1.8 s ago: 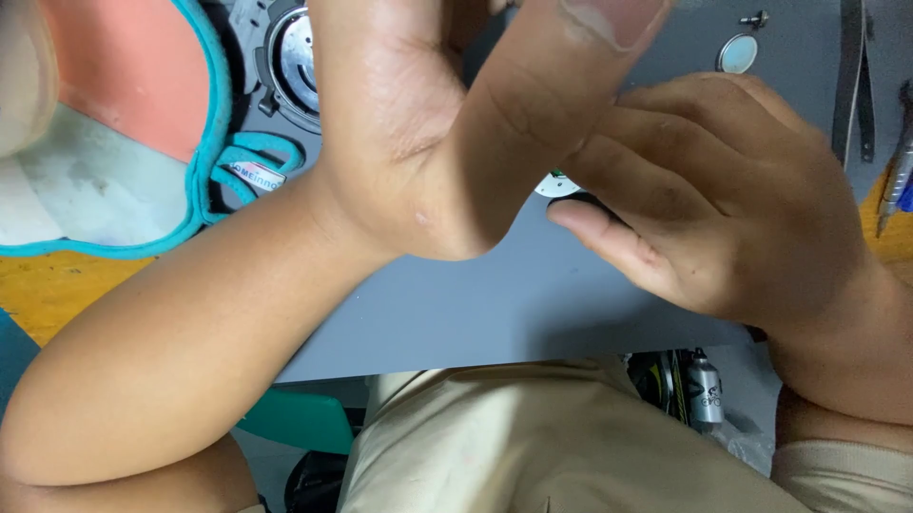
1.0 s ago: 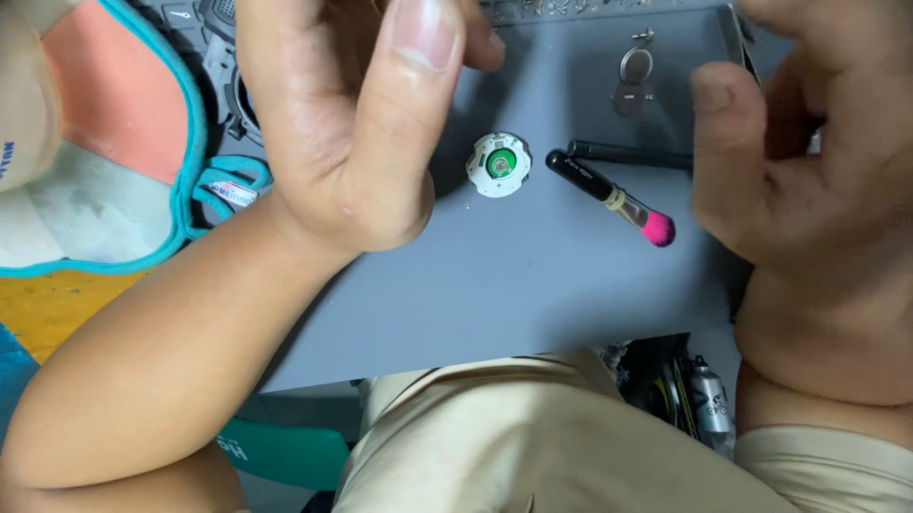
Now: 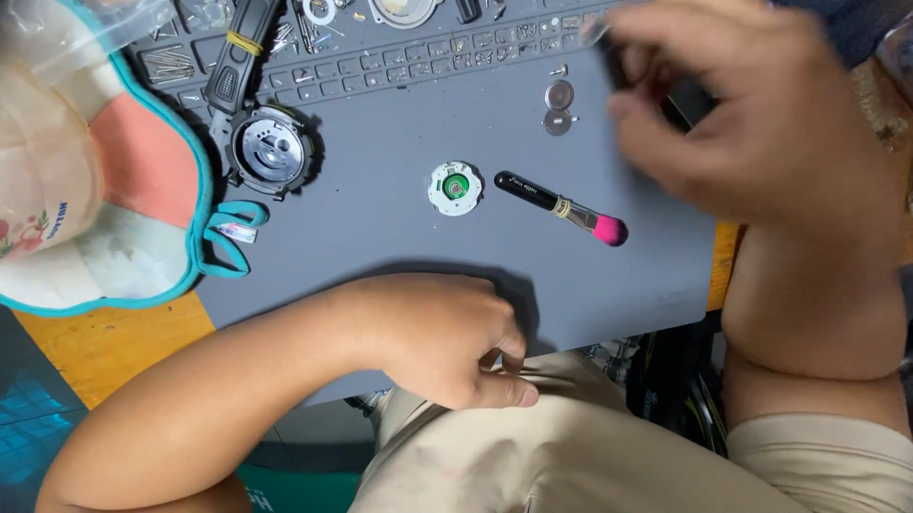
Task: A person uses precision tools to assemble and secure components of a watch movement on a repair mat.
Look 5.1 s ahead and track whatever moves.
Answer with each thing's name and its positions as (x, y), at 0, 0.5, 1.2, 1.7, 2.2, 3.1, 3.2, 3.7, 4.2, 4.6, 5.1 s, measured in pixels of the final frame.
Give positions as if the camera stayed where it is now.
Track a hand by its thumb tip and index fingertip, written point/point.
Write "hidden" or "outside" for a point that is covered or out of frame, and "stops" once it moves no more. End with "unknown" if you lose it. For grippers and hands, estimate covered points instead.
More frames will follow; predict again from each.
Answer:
dark gray precision screwdriver: (616, 68) (632, 51) outside (676, 20) (668, 16) (646, 38) (645, 36) (646, 32) (646, 61) (645, 73) (644, 75)
left hand: (530, 400)/(481, 387) (525, 388)/(487, 375) (529, 371)/(498, 361) (533, 368)/(497, 352) (528, 366)/(496, 353) (525, 364)/(492, 355) (525, 363)/(492, 354) (491, 257)/(487, 258) (462, 91)/outside (460, 83)/outside (464, 84)/outside
right hand: (612, 117)/(595, 92) outside outside (589, 14)/outside (603, 7)/outside (562, 41)/outside (569, 41)/outside (582, 36)/outside (597, 61)/(623, 17) (593, 74)/(623, 30) (593, 80)/(622, 36)

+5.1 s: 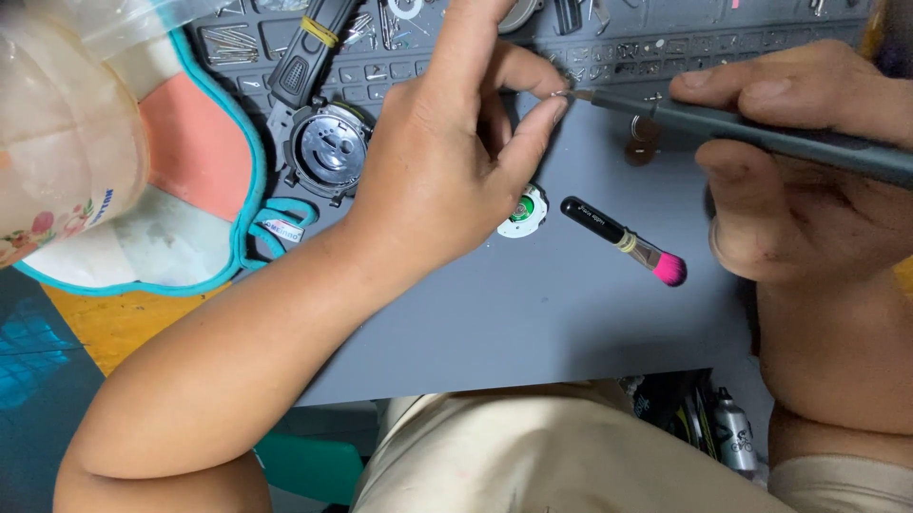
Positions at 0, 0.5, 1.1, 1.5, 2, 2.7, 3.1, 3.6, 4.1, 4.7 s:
dark gray precision screwdriver: (763, 137) (813, 128) (853, 147) (850, 188) (862, 188) (860, 184) (860, 182) (818, 188) (761, 231) (759, 250)
left hand: (552, 115)/outside (541, 117)/outside (540, 90)/outside (566, 125)/(580, 9) (567, 122)/(579, 22) (564, 120)/(581, 18) (563, 126)/(574, 2) (601, 387)/(594, 378) (573, 331)/(597, 281) (574, 349)/(595, 271)
right hand: (714, 143)/(762, 102) (744, 124)/(794, 83) (772, 131)/(804, 189) (750, 184)/(835, 222) (760, 179)/(835, 224) (754, 169)/(817, 194) (754, 172)/(815, 188) (734, 180)/(782, 143) (706, 223)/(742, 184) (693, 257)/(706, 204)

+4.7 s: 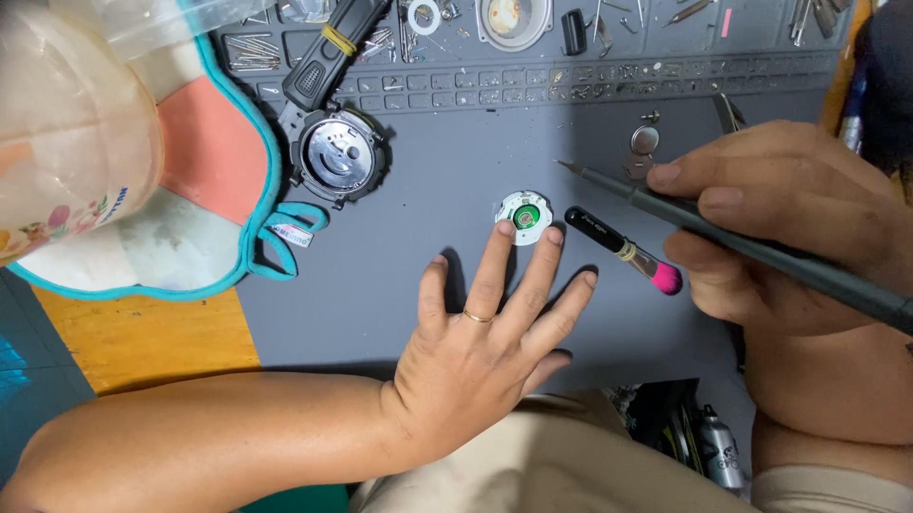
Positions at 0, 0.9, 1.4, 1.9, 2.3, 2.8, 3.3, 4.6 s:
dark gray precision screwdriver: (749, 248) (730, 286) (691, 304) (685, 302) (684, 298) (676, 298) (671, 295) (663, 285)
right hand: (685, 257)/(698, 203) (673, 301)/(691, 245) (631, 324)/(645, 260) (630, 320)/(639, 258) (618, 314)/(638, 257) (619, 319)/(633, 259) (605, 305)/(629, 252) (585, 291)/(661, 269)

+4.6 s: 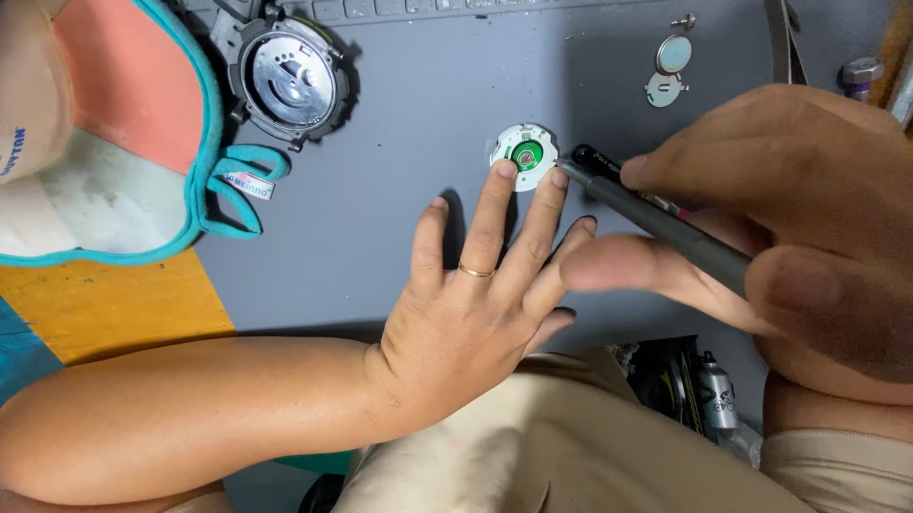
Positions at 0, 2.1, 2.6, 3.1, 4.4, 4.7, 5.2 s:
dark gray precision screwdriver: (692, 244) hidden hidden (710, 234) (802, 101) (764, 226) (763, 236)
left hand: (567, 312)/(592, 215) (564, 316)/(583, 223) (566, 318)/(583, 225) (566, 313)/(579, 221) (541, 237)/(514, 187) (516, 174)/(475, 55) (521, 164)/(492, 48)

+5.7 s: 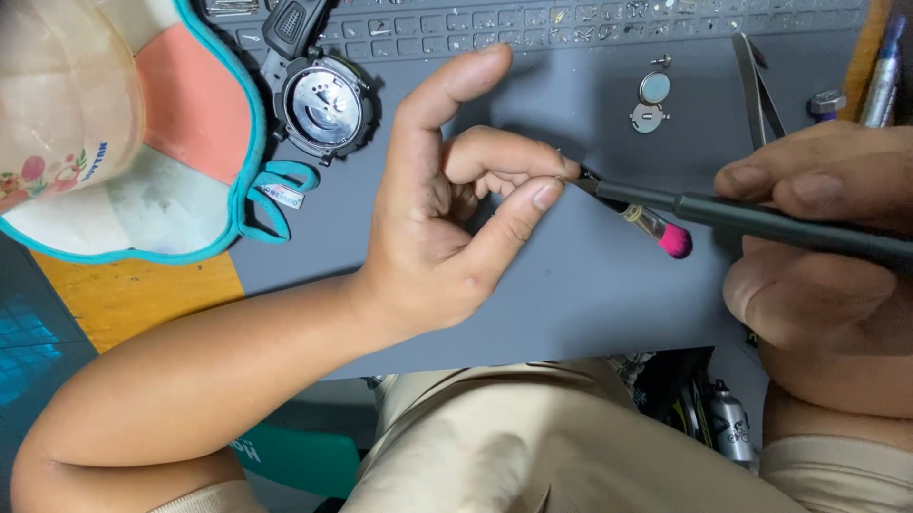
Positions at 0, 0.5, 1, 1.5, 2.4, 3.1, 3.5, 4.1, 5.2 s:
dark gray precision screwdriver: (756, 221) (758, 218) (763, 211) (769, 204) (753, 225) (713, 226) (703, 228) stops
left hand: (549, 192)/(484, 62) (551, 193)/(502, 78) (566, 201)/(550, 124) (578, 217)/(565, 111) (526, 239)/(541, 193) (522, 242)/(541, 190) stops
right hand: (825, 250)/(811, 194) (820, 230)/(790, 175) (804, 204)/(778, 157) (744, 203)/(766, 163) (717, 237)/(796, 244) (675, 236)/(719, 234) (664, 246)/(699, 225) (662, 250)/(695, 245) (630, 243)/(654, 175)

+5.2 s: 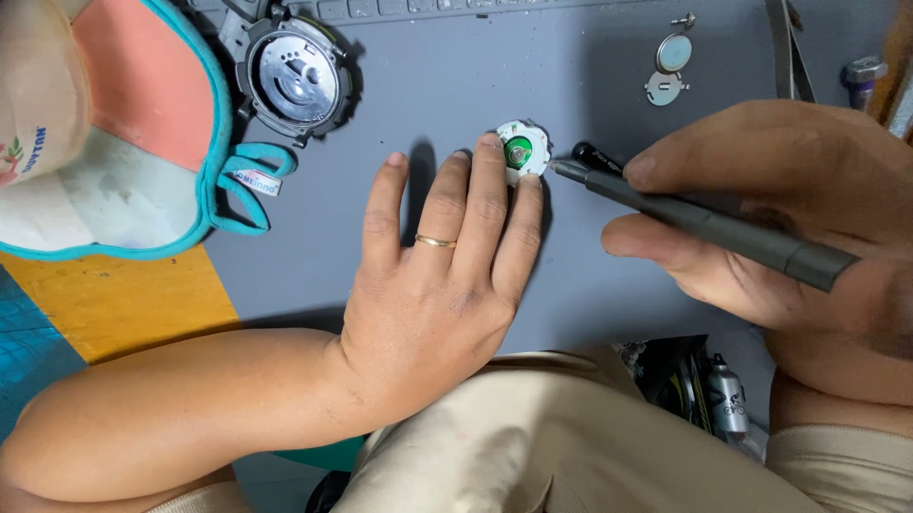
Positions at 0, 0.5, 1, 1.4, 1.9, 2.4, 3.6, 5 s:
dark gray precision screwdriver: (706, 224) (702, 228) (701, 218) (692, 216) (697, 232) (700, 224) (686, 236) (766, 38)
left hand: (508, 242)/(529, 177) (509, 242)/(528, 177) (507, 243)/(528, 177) (508, 243)/(523, 177) (510, 244)/(526, 177) (506, 244)/(527, 177) (508, 240)/(524, 175) (549, 235)/(534, 175)
right hand: (630, 237)/(659, 160) (660, 262)/(741, 289) (657, 269)/(748, 269) (677, 238)/(756, 281) (653, 249)/(662, 219) (633, 253)/(706, 192) (627, 271)/(667, 198) (793, 62)/(768, 25)

